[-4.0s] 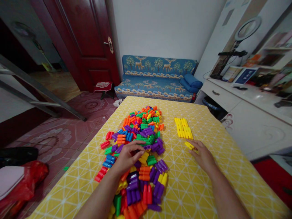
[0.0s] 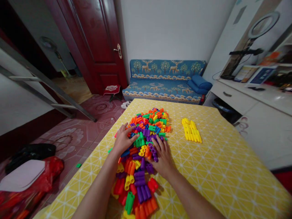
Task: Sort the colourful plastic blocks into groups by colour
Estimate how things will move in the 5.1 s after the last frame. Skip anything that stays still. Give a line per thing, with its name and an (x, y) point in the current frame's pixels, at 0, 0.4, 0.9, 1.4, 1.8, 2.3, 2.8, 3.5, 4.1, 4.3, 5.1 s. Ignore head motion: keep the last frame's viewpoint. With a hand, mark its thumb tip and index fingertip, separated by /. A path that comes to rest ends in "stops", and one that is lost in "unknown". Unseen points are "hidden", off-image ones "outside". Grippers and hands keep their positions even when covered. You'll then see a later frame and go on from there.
green plastic block: (140, 141) (140, 141) (155, 145) (145, 135) (158, 148) (162, 149) (215, 147) (205, 127) (202, 125) stops
left hand: (138, 135)/(136, 127) (139, 147)/(145, 136) (155, 146)/(157, 148) (142, 133)/(142, 132) (157, 149)/(155, 147) (156, 150)/(156, 146) (154, 149)/(155, 147) stops
right hand: (147, 157)/(152, 139) (148, 163)/(153, 142) (158, 153)/(160, 144) (156, 155)/(153, 149) (157, 154)/(161, 142) (162, 150)/(164, 142) (218, 145)/(223, 142) (205, 129)/(206, 130) (203, 128)/(202, 127) (202, 128)/(202, 127) (203, 129)/(204, 125)

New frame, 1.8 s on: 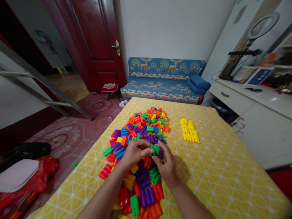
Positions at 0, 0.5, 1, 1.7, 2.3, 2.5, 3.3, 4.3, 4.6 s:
green plastic block: (155, 150) (159, 150) (212, 148) (203, 127) (200, 125) stops
right hand: (154, 155)/(159, 142) (160, 151)/(162, 143) (215, 146)/(220, 142) (202, 129)/(204, 130) (201, 128)/(200, 127) (200, 128)/(200, 127) (201, 129)/(202, 125) (163, 145)/(162, 130) (162, 145)/(159, 134)

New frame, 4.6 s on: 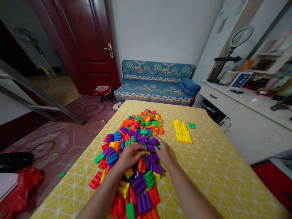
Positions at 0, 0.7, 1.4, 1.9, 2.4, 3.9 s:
green plastic block: hidden (145, 148) (142, 147) (146, 148) hidden (195, 131)
left hand: (145, 152)/(147, 151) (146, 154)/(145, 140) (142, 151)/(144, 138) (144, 156)/(147, 141) (144, 155)/(146, 141) (145, 154)/(148, 149)
right hand: (156, 148)/(153, 137) (148, 149)/(146, 142) (147, 150)/(146, 142) (146, 150)/(145, 144) unknown

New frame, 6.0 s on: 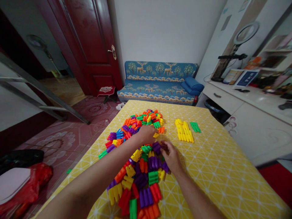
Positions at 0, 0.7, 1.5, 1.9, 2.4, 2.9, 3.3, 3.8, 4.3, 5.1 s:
yellow plastic block: (156, 136) (157, 141) (153, 151) (154, 152) (188, 121) (184, 122) stops
yellow plastic block: hidden hidden (149, 134) (149, 134) (149, 134) (149, 134) (149, 134) (149, 134) (151, 133) (153, 141)
left hand: (155, 139)/(157, 134) (158, 136)/(162, 136) (150, 151)/(161, 143) (150, 151)/(163, 146) (154, 150)/(161, 147) (154, 151)/(160, 148) (155, 150)/(160, 148) (151, 146)/(156, 145) (151, 145)/(156, 144) (153, 148)/(155, 137)
right hand: (162, 148)/(161, 142) (162, 149)/(165, 138) (159, 154)/(158, 149) (155, 156)/(158, 151) (188, 122)/(192, 123) (185, 123)/(189, 122) (187, 121)/(185, 122) (163, 143)/(159, 138) (150, 135)/(151, 130) (153, 144)/(154, 139)

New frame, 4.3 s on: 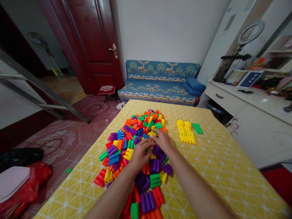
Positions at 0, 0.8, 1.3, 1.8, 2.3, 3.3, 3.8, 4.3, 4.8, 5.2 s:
yellow plastic block: (152, 134) (156, 143) (154, 144) (155, 143) (183, 125) stops
small yellow plastic block: hidden hidden hidden (163, 147) (165, 144) (165, 146) (190, 128) (189, 128) (186, 129) (189, 129)
left hand: (153, 147)/(158, 145) (155, 150)/(157, 138) (157, 150)/(156, 141) (154, 146)/(153, 137) (154, 147)/(157, 144) (150, 144)/(154, 143) (151, 145)/(155, 144) (151, 145)/(156, 145) (150, 144)/(154, 143) (148, 143)/(152, 142)
right hand: (152, 135)/(152, 130) (155, 145)/(156, 141) (157, 143)/(157, 141) (154, 146)/(156, 137) (180, 127)/(187, 128) (166, 148)/(162, 143) (189, 131)/(193, 128) (190, 129)/(192, 128) (183, 129)/(182, 125) (161, 136)/(159, 129)

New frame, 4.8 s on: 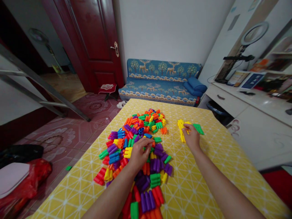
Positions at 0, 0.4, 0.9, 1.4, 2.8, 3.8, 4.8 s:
pile of colourful plastic blocks: (136, 154) (136, 154) (136, 154) (136, 157) (135, 151) (136, 150) (133, 148)
orange plastic block: (163, 130) (161, 133) (173, 155) hidden hidden hidden hidden
left hand: (151, 144)/(155, 143) (148, 143)/(153, 141) (148, 143)/(153, 141) (129, 124)/(140, 125) (124, 145)/(131, 139) (108, 139)/(106, 138) (144, 148)/(144, 144)
right hand: (183, 129)/(183, 125) (162, 135)/(160, 129) (172, 148)/(177, 157) (152, 162)/(151, 153) (144, 139)/(145, 132) (150, 161)/(149, 150) (156, 157)/(156, 148)

